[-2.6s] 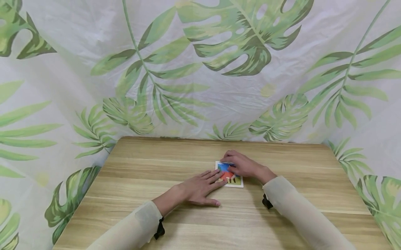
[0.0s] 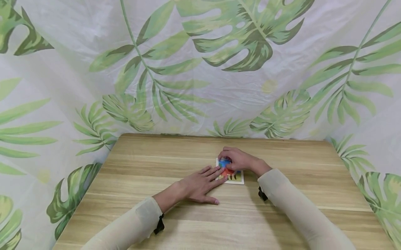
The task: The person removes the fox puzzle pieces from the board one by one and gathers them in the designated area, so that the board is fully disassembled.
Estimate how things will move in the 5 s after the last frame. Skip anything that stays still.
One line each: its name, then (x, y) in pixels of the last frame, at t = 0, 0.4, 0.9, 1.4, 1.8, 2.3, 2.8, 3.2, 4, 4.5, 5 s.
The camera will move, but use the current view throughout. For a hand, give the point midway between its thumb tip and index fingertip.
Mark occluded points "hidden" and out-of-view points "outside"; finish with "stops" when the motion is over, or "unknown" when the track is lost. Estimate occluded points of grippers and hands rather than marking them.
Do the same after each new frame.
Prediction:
blue and green corner puzzle piece: (223, 163) (223, 164) (223, 163) (223, 163) (223, 163) (223, 163) (223, 163) (224, 162) (224, 161) (227, 159) (235, 159)
right hand: (215, 162) (215, 162) (216, 162) (216, 161) (214, 161) (214, 162) (214, 161) (214, 159) (215, 157) (220, 155) (226, 155)

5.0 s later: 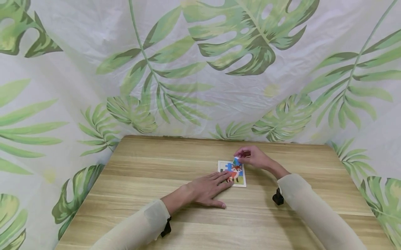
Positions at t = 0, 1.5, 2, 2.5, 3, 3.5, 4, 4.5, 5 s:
blue and green corner puzzle piece: (237, 162) (261, 166) stops
right hand: (229, 158) (252, 163) (252, 164) (249, 162) (240, 161) (231, 161) (225, 164) (221, 166) (221, 167)

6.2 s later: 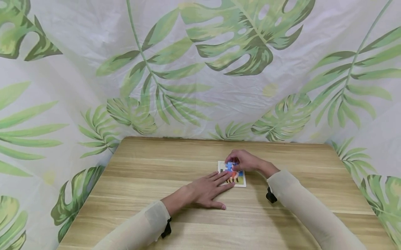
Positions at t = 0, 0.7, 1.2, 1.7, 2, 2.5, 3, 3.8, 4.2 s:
blue sky edge puzzle piece: (230, 166) (230, 166) (231, 166) (232, 165) (236, 164) (246, 163) (257, 164) (275, 167) (278, 168)
right hand: (221, 165) (221, 165) (221, 164) (223, 163) (227, 162) (237, 161) (247, 162) (265, 165) (267, 167)

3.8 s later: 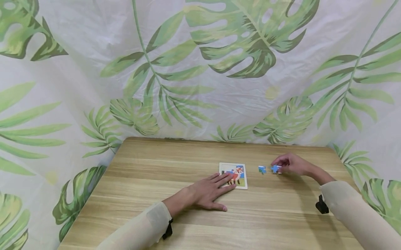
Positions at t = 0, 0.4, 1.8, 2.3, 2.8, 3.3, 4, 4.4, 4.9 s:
right hand: (266, 167) (269, 169) (266, 167) (252, 163) (237, 165) (232, 167) stops

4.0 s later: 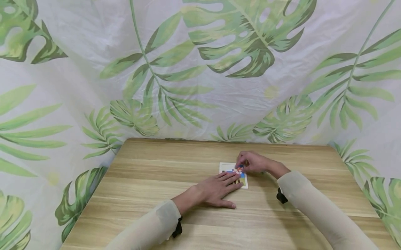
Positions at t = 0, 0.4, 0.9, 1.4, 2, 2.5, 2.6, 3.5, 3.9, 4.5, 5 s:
fox head corner puzzle piece: (240, 169) (240, 168) (240, 168) (240, 167) (240, 167) (245, 165) (247, 165) (268, 165) (278, 166) (289, 168) (292, 170)
right hand: (231, 169) (231, 169) (232, 169) (231, 166) (230, 166) (235, 163) (237, 163) (257, 162) (267, 163) (278, 166) (281, 168)

